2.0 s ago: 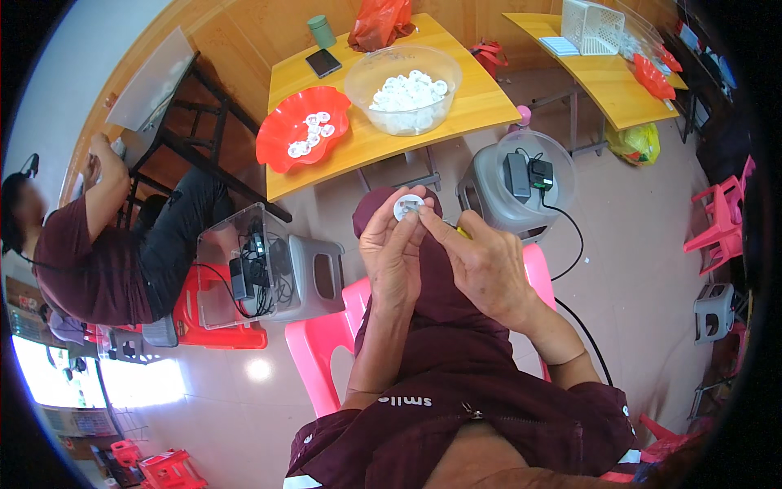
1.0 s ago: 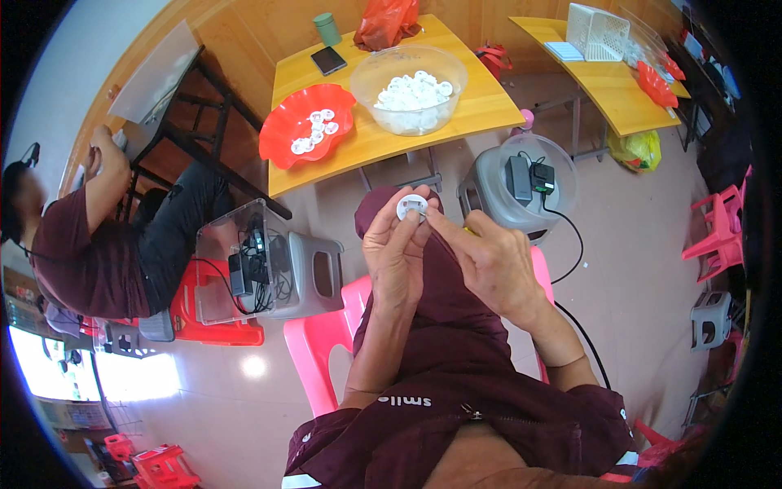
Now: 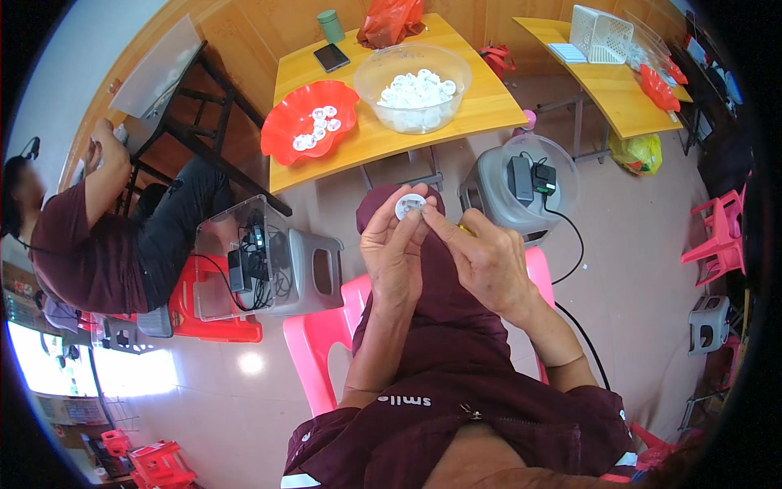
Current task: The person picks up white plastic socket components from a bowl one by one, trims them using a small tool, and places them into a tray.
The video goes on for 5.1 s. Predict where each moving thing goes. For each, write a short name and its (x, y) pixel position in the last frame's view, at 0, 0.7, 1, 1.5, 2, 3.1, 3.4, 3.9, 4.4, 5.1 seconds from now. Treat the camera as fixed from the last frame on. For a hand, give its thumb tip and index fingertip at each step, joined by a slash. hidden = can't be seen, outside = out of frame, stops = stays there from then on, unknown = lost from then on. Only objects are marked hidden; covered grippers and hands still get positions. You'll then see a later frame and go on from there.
white round plastic socket: (412, 208) (414, 210) (421, 200) hidden hidden (420, 202) (423, 203) (387, 185) hidden hidden
yellow-handled screwdriver: (459, 230) (458, 236) (465, 227) (465, 225) (466, 224) (467, 224) (465, 227) (457, 222) (416, 257) (410, 277)

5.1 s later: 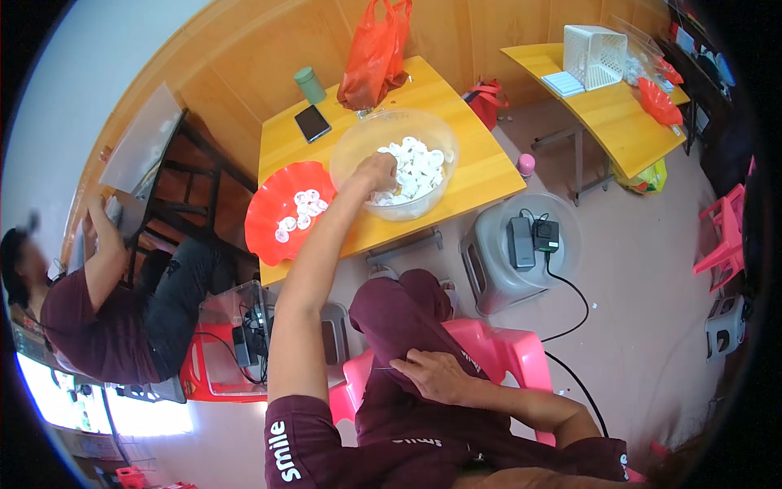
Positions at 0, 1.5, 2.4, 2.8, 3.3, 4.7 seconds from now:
white round plastic socket: hidden (411, 358) (399, 330) (395, 332) stops
yellow-handled screwdriver: (404, 369) (442, 345) (451, 362) (447, 361) (442, 359) (441, 364)
left hand: (395, 188)/(389, 179) (393, 336)/(400, 333) (389, 341)/(391, 308) (389, 347)/(385, 310) (385, 352)/(379, 315) (383, 347)/(386, 313)
right hand: (413, 375)/(397, 362) (416, 357)/(413, 340) (440, 357)/(420, 335) (436, 355)/(414, 339) (430, 354)/(408, 340) (435, 361)/(409, 351)

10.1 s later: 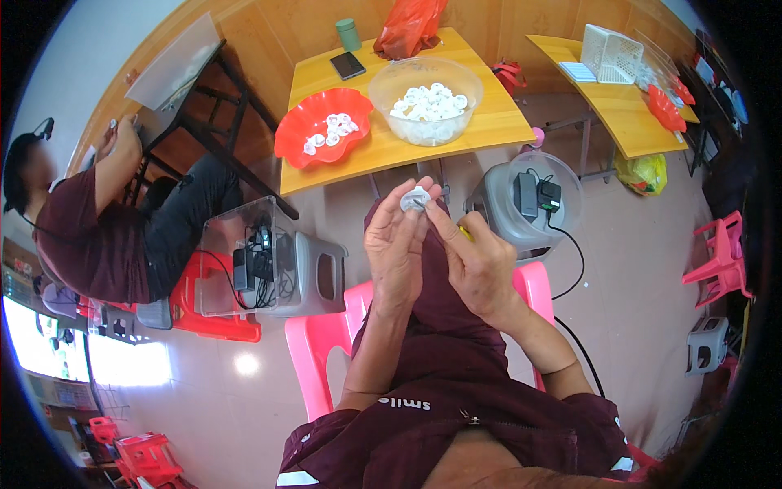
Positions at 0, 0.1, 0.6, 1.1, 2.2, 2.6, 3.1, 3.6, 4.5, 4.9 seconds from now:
left hand: (415, 208)/(412, 181) (412, 208)/(409, 179) (410, 208)/(403, 180) (411, 210)/(403, 182) (411, 211)/(401, 181) (411, 209)/(402, 181) (409, 208)/(402, 182) (411, 211)/(405, 188) (400, 206)/(407, 185) (396, 208)/(406, 189)

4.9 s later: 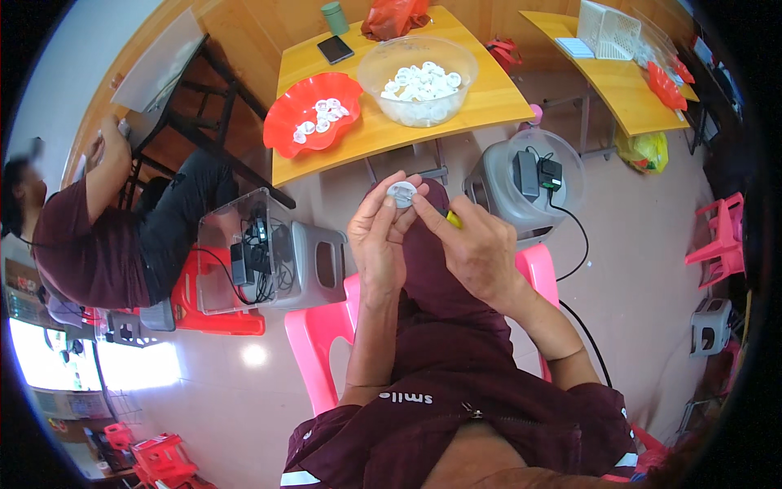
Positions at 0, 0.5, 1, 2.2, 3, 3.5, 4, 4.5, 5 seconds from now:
right hand: (449, 229)/(423, 197) (444, 228)/(419, 198) (439, 228)/(418, 198) (437, 233)/(419, 200) (429, 232)/(416, 199) (435, 228)/(418, 196) stops

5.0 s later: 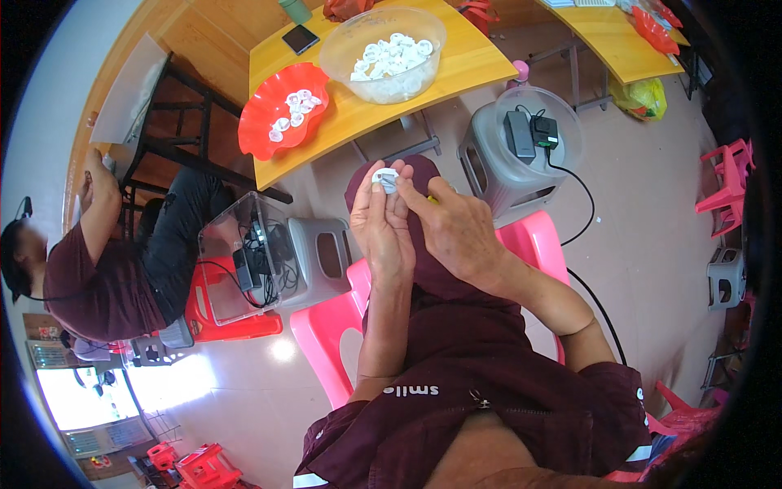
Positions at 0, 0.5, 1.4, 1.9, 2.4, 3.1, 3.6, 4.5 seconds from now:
white round plastic socket: (385, 181) (384, 182) (383, 184) (409, 193) (409, 190) (398, 192) (380, 188) (375, 186)
yellow-handled screwdriver: (430, 198) (432, 195) (436, 189) (430, 176) (434, 172) (437, 176) (430, 207) (425, 218)

